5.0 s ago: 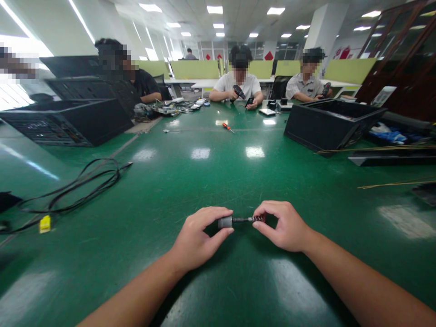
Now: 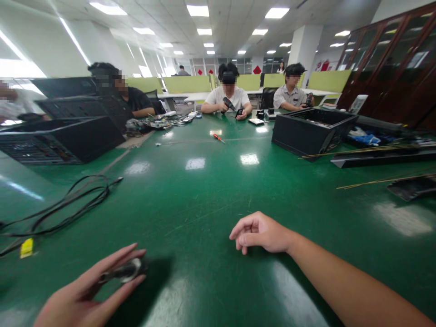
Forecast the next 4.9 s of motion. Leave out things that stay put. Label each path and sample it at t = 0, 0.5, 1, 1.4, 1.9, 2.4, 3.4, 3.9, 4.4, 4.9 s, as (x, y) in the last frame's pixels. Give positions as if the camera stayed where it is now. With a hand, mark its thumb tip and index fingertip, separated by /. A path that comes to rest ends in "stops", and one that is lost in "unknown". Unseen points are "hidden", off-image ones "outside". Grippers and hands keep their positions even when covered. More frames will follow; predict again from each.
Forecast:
right hand: (236, 246)/(231, 241) (242, 242)/(231, 231) (236, 246)/(231, 235) (233, 240)/(230, 235) (230, 241)/(230, 241) stops

